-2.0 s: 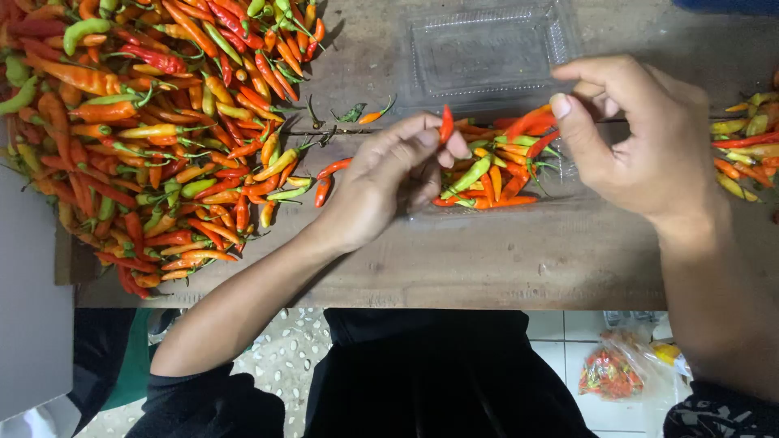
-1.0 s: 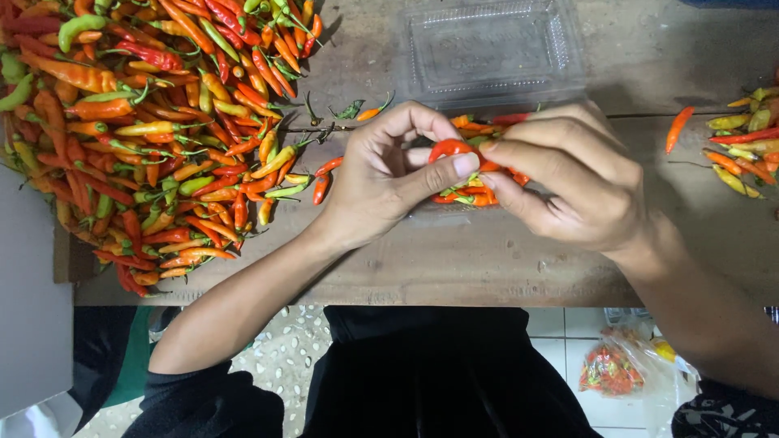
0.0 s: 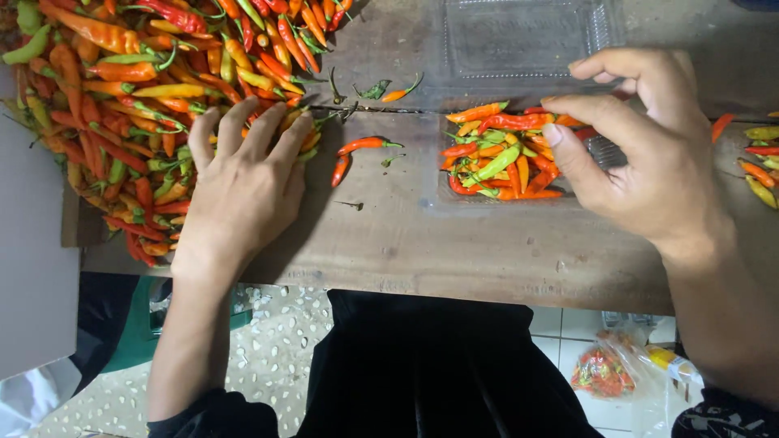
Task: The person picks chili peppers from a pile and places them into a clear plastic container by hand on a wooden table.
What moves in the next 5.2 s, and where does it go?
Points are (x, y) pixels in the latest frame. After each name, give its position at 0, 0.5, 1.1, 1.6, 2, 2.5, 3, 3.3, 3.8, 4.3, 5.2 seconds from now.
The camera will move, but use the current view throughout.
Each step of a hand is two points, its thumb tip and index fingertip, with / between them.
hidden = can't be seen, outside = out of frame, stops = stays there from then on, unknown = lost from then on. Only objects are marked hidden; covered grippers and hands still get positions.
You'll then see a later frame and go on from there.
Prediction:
short orange chili: hidden hidden (349, 87) (498, 160) (515, 184) (592, 88) (560, 105) (567, 117) (542, 124) (519, 125) (519, 125)
yellow-orange chili: hidden hidden (315, 55) (483, 116) (474, 139) (447, 100) (442, 95) (454, 106) (474, 126) (497, 149) (558, 137)
long yellow-orange chili: hidden hidden hidden hidden hidden hidden hidden hidden hidden (455, 161) (436, 152)
small light green chili: hidden hidden hidden (514, 115) (505, 142) (463, 124) (460, 113) (453, 115) (465, 156) (469, 202) (457, 191)
left hand: (299, 160)/(305, 114) (319, 135)/(337, 105) (342, 68)/(345, 16) (502, 144)/(520, 95) (486, 161)/(501, 124) (458, 109)/(481, 82) (449, 105)/(471, 74) (442, 93)/(470, 74) (474, 116)/(494, 121) (505, 162)/(518, 158) (490, 146)/(500, 134)
right hand: (554, 119)/(549, 104) (573, 114)/(561, 114) (562, 128)/(554, 124) (558, 162)/(535, 138) (528, 185)/(527, 164) (602, 107)/(599, 78) (566, 120)/(577, 86) (605, 111)/(606, 80) (550, 142)/(560, 87) (539, 159)/(532, 152) (591, 125)/(573, 135)

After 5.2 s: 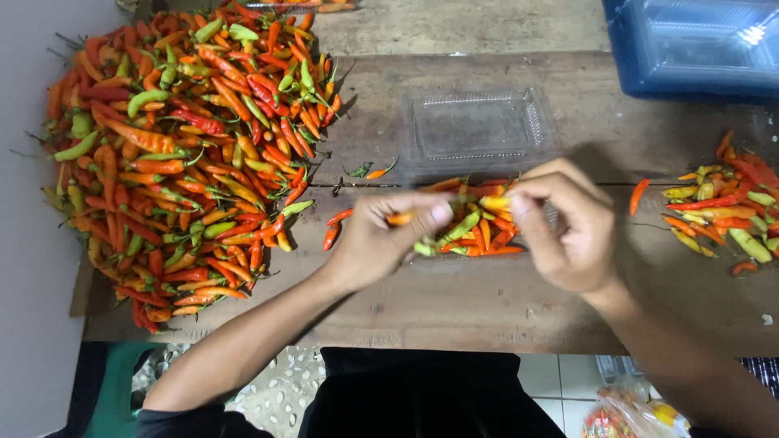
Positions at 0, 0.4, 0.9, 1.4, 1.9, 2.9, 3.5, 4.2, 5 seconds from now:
yellow-orange chili: (497, 203) (491, 220) hidden hidden hidden hidden hidden hidden hidden
long yellow-orange chili: (404, 218) (407, 177) (419, 210) (483, 212) (509, 220) (513, 231) stops
small light green chili: (424, 248) (390, 223) (415, 257) (408, 239) (434, 188) (514, 188) hidden hidden hidden
slender orange chili: hidden hidden hidden hidden (421, 187) (422, 196) (448, 207) (460, 206) (476, 205)
left hand: (446, 212)/(454, 202) (398, 154)/(424, 180) (443, 208)/(446, 187) (421, 181)/(439, 180) (424, 197)/(444, 172) (404, 182)/(432, 218) (445, 219)/(453, 204) (439, 208)/(446, 207) (462, 233)/(468, 197)
right hand: (516, 195)/(506, 202) (527, 173)/(552, 228) (478, 233)/(470, 200) (524, 211)/(521, 205) (528, 187)/(547, 222) (533, 186)/(530, 183) (481, 229)/(477, 186) (495, 197)/(503, 211) (497, 193)/(498, 186)

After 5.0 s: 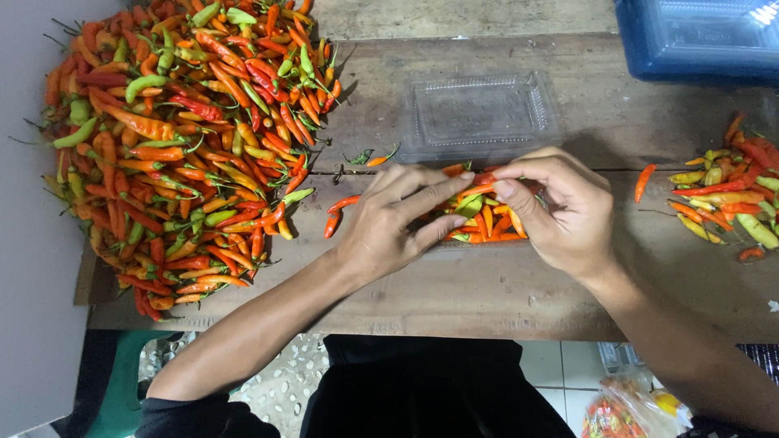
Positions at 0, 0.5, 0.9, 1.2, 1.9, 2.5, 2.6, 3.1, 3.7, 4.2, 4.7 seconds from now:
slender orange chili: (477, 190) (468, 212) (470, 218) (472, 215) hidden hidden hidden hidden hidden hidden hidden
yellow-green chili: hidden hidden hidden hidden hidden hidden hidden hidden hidden (432, 167) (457, 176)
left hand: (463, 218)/(469, 182) (467, 227)/(463, 205) (465, 225)/(468, 215) (458, 220)/(456, 215) (304, 150)/(297, 130) (274, 114)/(263, 75) (265, 116)/(255, 91) (277, 122)/(274, 129) (302, 93)/(295, 76) (423, 179)/(437, 161) (416, 170)/(438, 152)
right hand: (499, 178)/(499, 170) (485, 192)/(488, 194) (487, 199)/(487, 210) (473, 218)/(464, 203) (488, 187)/(487, 182) (495, 183)/(490, 185) (496, 183)/(492, 186) (500, 189)/(496, 195) (500, 195)/(497, 200) (471, 217)/(466, 173) (506, 185)/(497, 170)

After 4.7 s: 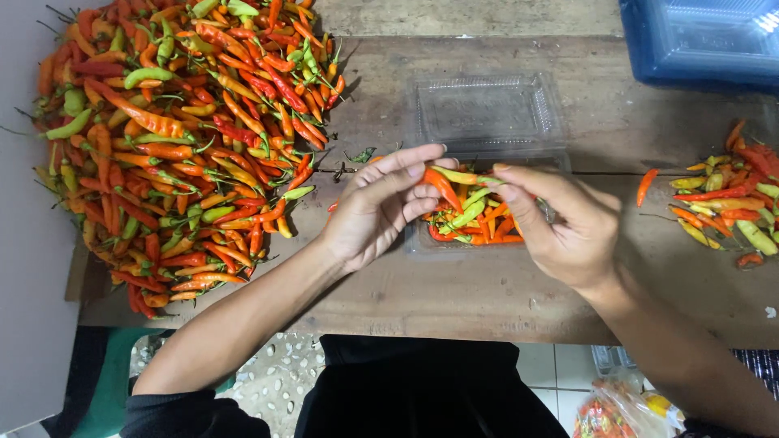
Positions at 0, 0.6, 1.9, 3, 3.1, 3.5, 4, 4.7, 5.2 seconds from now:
yellow-green chili: (460, 176) (520, 214) hidden (521, 222) stops
curved red-orange chili: (441, 186) (414, 177) (487, 186) hidden hidden hidden hidden hidden hidden
long orange chili: hidden (384, 213) (423, 253) (461, 206) (459, 206) (477, 183) (493, 182) (483, 199) (494, 183)
left hand: (418, 169)/(441, 152) (388, 138)/(401, 181) (448, 203)/(446, 172) (439, 191)/(443, 229) (439, 189)/(444, 231) (422, 173)/(437, 161) (449, 200)/(450, 149) (442, 204)/(450, 194) (380, 160)/(400, 123)
right hand: (509, 187)/(501, 171) (542, 162)/(535, 190) (505, 182)/(503, 172) (488, 208)/(484, 192) (479, 216)/(477, 198) (505, 179)/(499, 183) (532, 167)/(518, 189) (484, 203)/(483, 184) (498, 178)/(505, 176)

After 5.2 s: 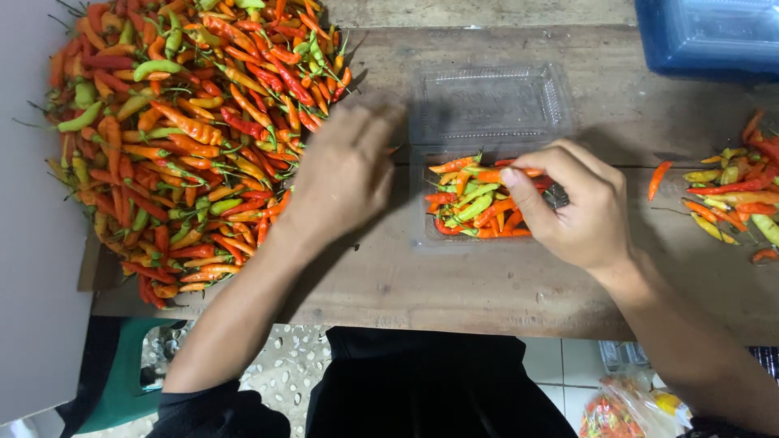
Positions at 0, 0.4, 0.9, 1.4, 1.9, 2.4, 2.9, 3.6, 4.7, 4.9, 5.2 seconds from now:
orange chili with long green stem: hidden hidden hidden hidden (468, 165) (509, 161) (483, 165) stops
curved red chili: hidden hidden hidden hidden hidden (446, 180) (471, 193) (498, 161) hidden hidden (477, 175)
small orange chili: hidden hidden hidden hidden hidden (441, 144) (461, 157) (443, 168) (450, 183) (460, 197) (453, 196)
glossy red chili: hidden hidden hidden (312, 88) (444, 182) (418, 137) (440, 147) (423, 131) (433, 149) (442, 170) (435, 171)
left hand: (386, 152)/(406, 114) (292, 108)/(331, 62) (298, 105)/(301, 107) (316, 92)/(317, 72) (453, 204)/(458, 173) (423, 165)/(424, 134) (440, 178)/(443, 148) (424, 158)/(429, 133) (435, 167)/(445, 145) (452, 185)/(456, 163) (445, 182)/(449, 165)
right hand: (506, 170)/(513, 168) (519, 158)/(518, 148) (527, 156)/(524, 155) (520, 160)/(518, 164) (497, 199)/(488, 179) (546, 158)/(551, 126) (472, 214)/(489, 180) (524, 156)/(527, 159) (484, 222)/(482, 158) (493, 213)/(496, 149) (535, 164)/(559, 98)

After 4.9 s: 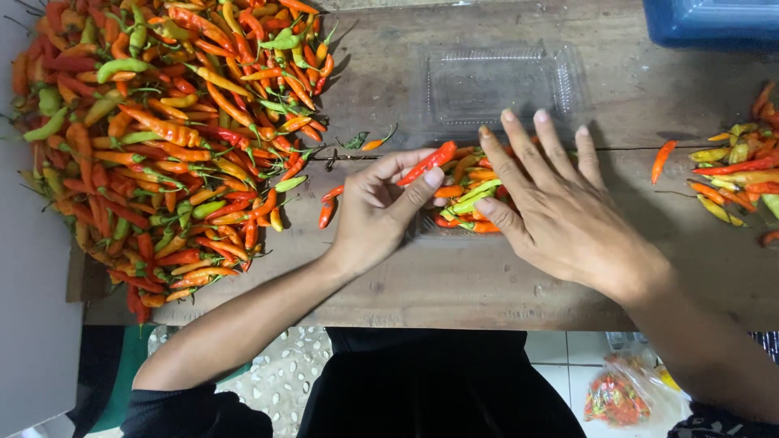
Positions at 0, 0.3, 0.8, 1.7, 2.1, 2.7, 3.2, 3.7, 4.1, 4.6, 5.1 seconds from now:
clear plastic clamshell container: (502, 140) (502, 140) (454, 153) (464, 142) stops
small orange chili: (448, 191) (441, 190) (421, 164) (450, 196) (504, 156) (544, 132) hidden hidden hidden hidden hidden
glossy red chili: (428, 163) (421, 163) (396, 141) (439, 158) (411, 139) (419, 166) (435, 175) (418, 170) stops
bunch of red, orange and green chilies: hidden hidden hidden hidden hidden hidden hidden hidden hidden (281, 115) (318, 94)
left hand: (438, 179)/(443, 154) (431, 176)/(436, 157) (407, 151)/(409, 132) (437, 180)/(452, 152) (390, 152)/(432, 151) (416, 181)/(410, 168) (415, 184)/(434, 162) (302, 149)/(331, 101) (298, 175)/(316, 114) (280, 156)/(290, 129) (313, 100)/(295, 98)
right hand: (484, 206)/(485, 136) (527, 152)/(552, 78) (509, 160)/(496, 129) (463, 195)/(457, 184) (516, 162)/(516, 166) (565, 127)/(566, 147) (533, 186)/(518, 178) (534, 186)/(553, 197) (531, 176)/(534, 185) (525, 176)/(529, 183) (517, 178)/(518, 185)

